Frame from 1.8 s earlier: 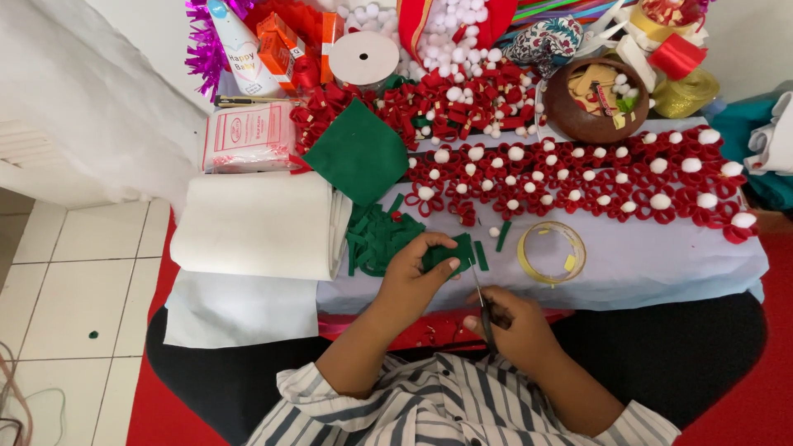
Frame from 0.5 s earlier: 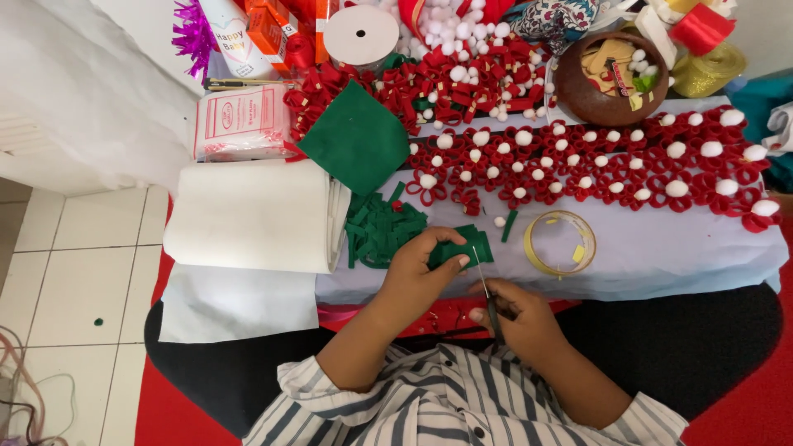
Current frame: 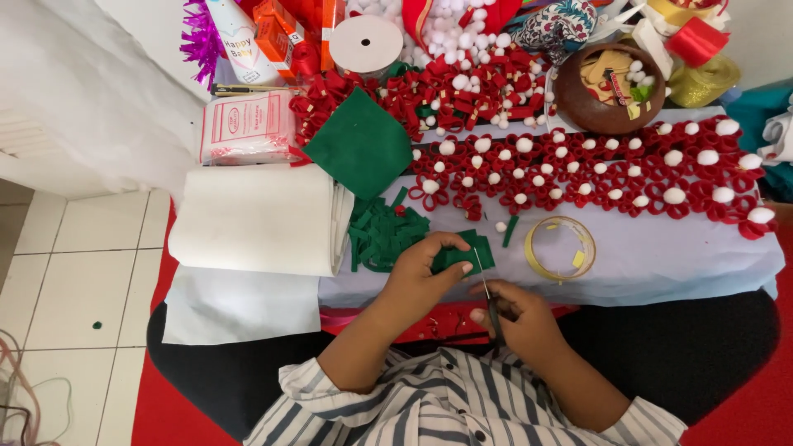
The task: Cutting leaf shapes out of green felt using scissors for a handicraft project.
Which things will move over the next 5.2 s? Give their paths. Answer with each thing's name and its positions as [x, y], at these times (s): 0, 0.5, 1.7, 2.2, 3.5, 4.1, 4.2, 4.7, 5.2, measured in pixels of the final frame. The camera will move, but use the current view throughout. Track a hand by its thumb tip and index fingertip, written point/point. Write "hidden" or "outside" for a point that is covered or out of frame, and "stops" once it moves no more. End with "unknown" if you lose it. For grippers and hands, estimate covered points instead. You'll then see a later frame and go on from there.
black-handled scissors: [491, 305] [488, 300] [501, 288] [498, 290] [494, 299] [487, 297] [487, 298] [489, 297] [486, 287]
left hand: [464, 272]/[465, 250] [466, 266]/[469, 249] [461, 269]/[459, 225] [451, 271]/[470, 248] [463, 264]/[459, 228] [466, 269]/[467, 235] stops
right hand: [473, 319]/[472, 295] [467, 305]/[469, 290] [483, 305]/[483, 281] [481, 307]/[479, 283] [474, 313]/[477, 293] [467, 312]/[473, 294] [466, 312]/[472, 294] [468, 309]/[474, 293] [469, 294]/[472, 280]

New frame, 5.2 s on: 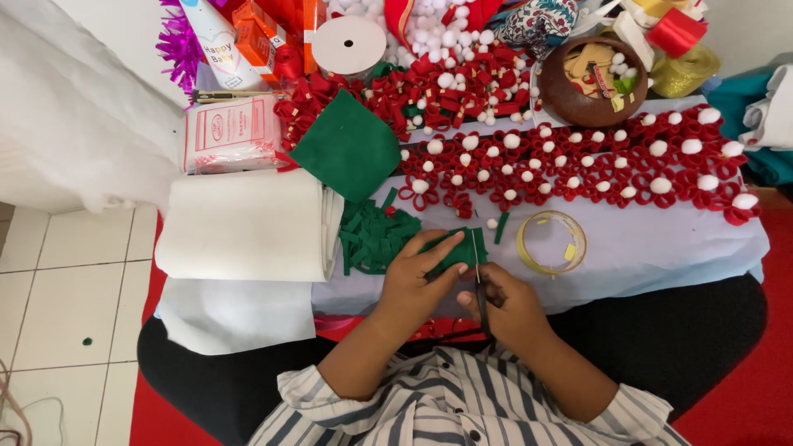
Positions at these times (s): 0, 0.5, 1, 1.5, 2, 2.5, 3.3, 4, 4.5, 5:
black-handled scissors: [480, 287] [482, 287] [479, 303] [476, 299] [478, 297] [477, 285] [476, 300] [477, 288] [478, 298] [476, 299]
left hand: [464, 265]/[462, 231] [465, 266]/[462, 232] [460, 259]/[456, 224] [459, 258]/[458, 225] [461, 261]/[460, 226] [465, 264]/[464, 229] [459, 261]/[459, 226] [463, 268]/[459, 225] [444, 261]/[451, 218] [455, 263]/[450, 228]
right hand: [463, 295]/[465, 281] [464, 291]/[467, 281] [458, 308]/[465, 295] [459, 305]/[463, 293] [458, 303]/[462, 288] [460, 290]/[459, 279] [456, 306]/[464, 300] [460, 295]/[465, 290] [462, 315]/[466, 300] [460, 314]/[464, 298]

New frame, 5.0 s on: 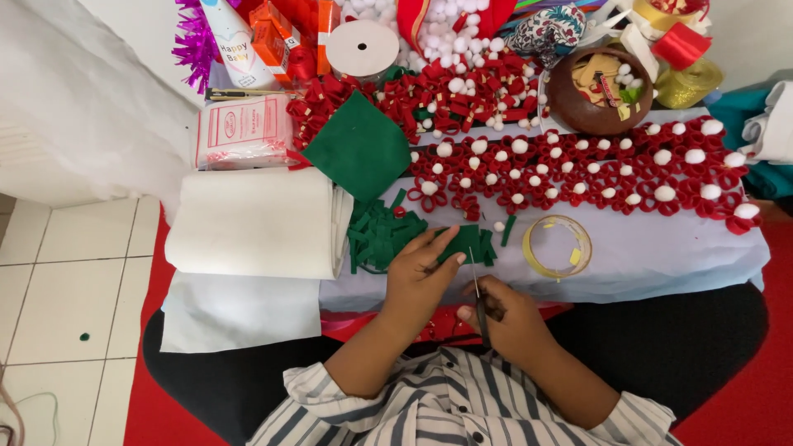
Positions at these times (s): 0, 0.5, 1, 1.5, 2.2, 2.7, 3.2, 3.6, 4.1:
right hand: [462, 316]/[466, 300] [457, 303]/[462, 293] [459, 305]/[463, 292] [461, 288]/[464, 281] [456, 301]/[463, 297] [459, 295]/[462, 285] [465, 290]/[466, 282] [454, 309]/[466, 305] [456, 307]/[461, 302]

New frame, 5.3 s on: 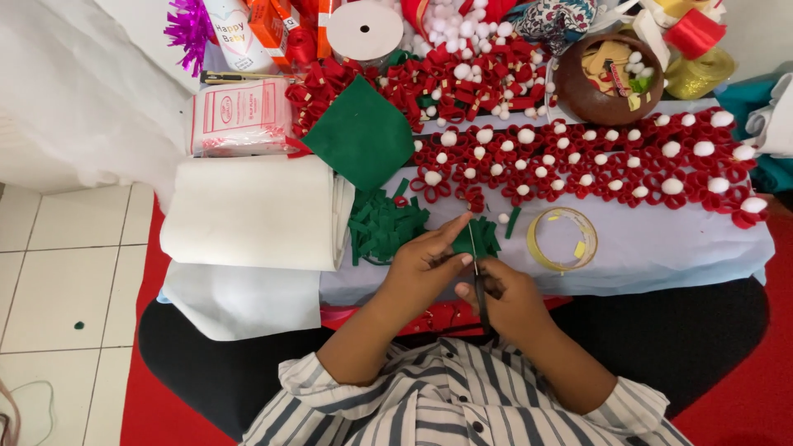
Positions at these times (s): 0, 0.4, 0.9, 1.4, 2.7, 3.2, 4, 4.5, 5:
black-handled scissors: [478, 280] [486, 280] [483, 282] [488, 279] [483, 290] [481, 281] [515, 269] [524, 276] [532, 275]
small green felt piece: [465, 240] [469, 239] [469, 241] [470, 241] [467, 239] [467, 241] [464, 238] [467, 249] [491, 280]
left hand: [466, 259]/[464, 217] [459, 245]/[465, 214] [460, 245]/[466, 218] [456, 242]/[468, 230] [467, 249]/[468, 217] [469, 252]/[468, 212] [463, 252]/[465, 215] [462, 240]/[477, 232] [487, 294]/[500, 260]
right hand: [463, 285]/[468, 277] [467, 284]/[468, 279] [463, 290]/[468, 281] [470, 288]/[471, 278] [465, 299]/[469, 289] [464, 287]/[470, 286] [495, 278]/[489, 266] [502, 287]/[499, 271] [505, 291]/[514, 260]

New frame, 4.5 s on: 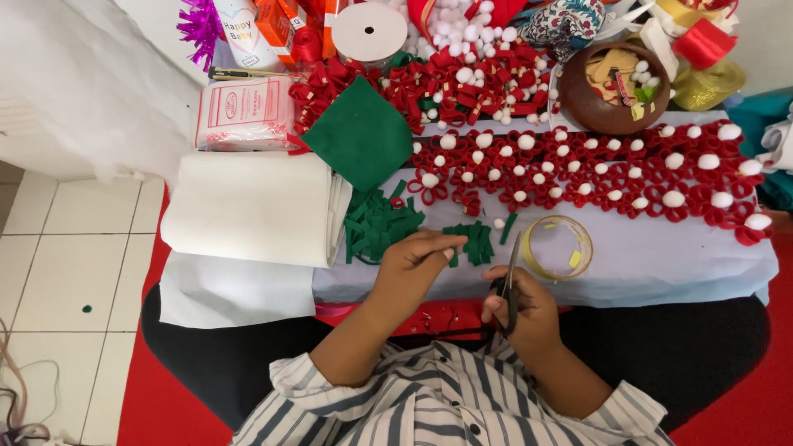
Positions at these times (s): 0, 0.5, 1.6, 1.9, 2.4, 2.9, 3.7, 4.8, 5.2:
black-handled scissors: [509, 284] [518, 283] [524, 279] [524, 278] [490, 288] [480, 301] [481, 296] [486, 287] [485, 288]
small green felt piece: [452, 255] [476, 287] [480, 269] [480, 274] [455, 247] [461, 246] [466, 248] [473, 253] [474, 253]
left hand: [447, 246]/[463, 238] [469, 301]/[483, 268] [470, 272]/[480, 251] [480, 280]/[488, 267] [453, 254]/[456, 236] [457, 264]/[460, 234] [465, 260]/[466, 230] [475, 267]/[474, 230] [476, 266]/[473, 227]
right hand: [486, 294]/[485, 278] [490, 298]/[501, 267] [493, 292]/[508, 266] [492, 291]/[508, 265] [468, 311]/[472, 286] [458, 320]/[468, 302] [459, 308]/[467, 300] [464, 301]/[472, 298] [464, 296]/[467, 294]

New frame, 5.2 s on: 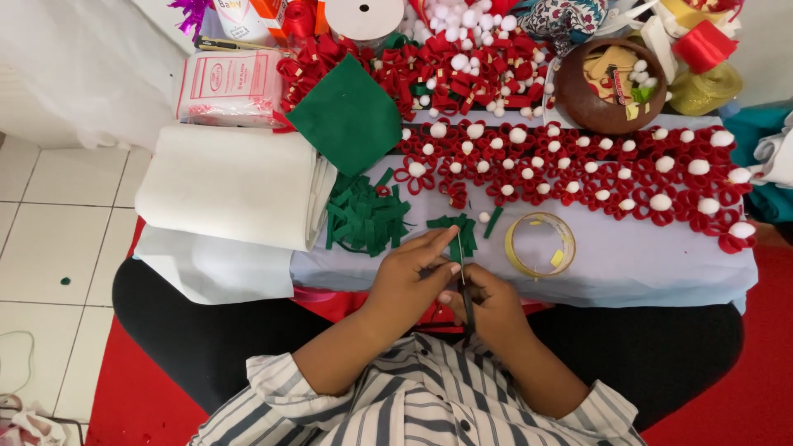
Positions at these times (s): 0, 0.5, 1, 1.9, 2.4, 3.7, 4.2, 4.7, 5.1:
black-handled scissors: [465, 284] [464, 283] [505, 272] [514, 271] [508, 279] [506, 275] [503, 273] [516, 279] [533, 287]
small green felt piece: [455, 249] [455, 249] [458, 259] [476, 295] [450, 255] hidden hidden hidden hidden
square green felt sheet: [346, 116] [346, 116] [346, 116] [346, 116] [346, 116] [346, 116] [351, 117] [435, 169] [468, 268]
left hand: [456, 262]/[456, 223] [457, 264]/[460, 230] [454, 272]/[459, 228] [471, 316]/[492, 264] [436, 276]/[456, 223] [392, 229]/[406, 214] [326, 144]/[309, 104] [417, 241]/[439, 240] [433, 300]/[454, 318]
right hand: [443, 292]/[447, 289] [446, 290]/[446, 285] [473, 275]/[485, 256] [491, 266]/[493, 265] [482, 278]/[485, 276] [480, 281]/[485, 270] [477, 282]/[483, 270] [514, 295]/[494, 271] [496, 290]/[522, 263]

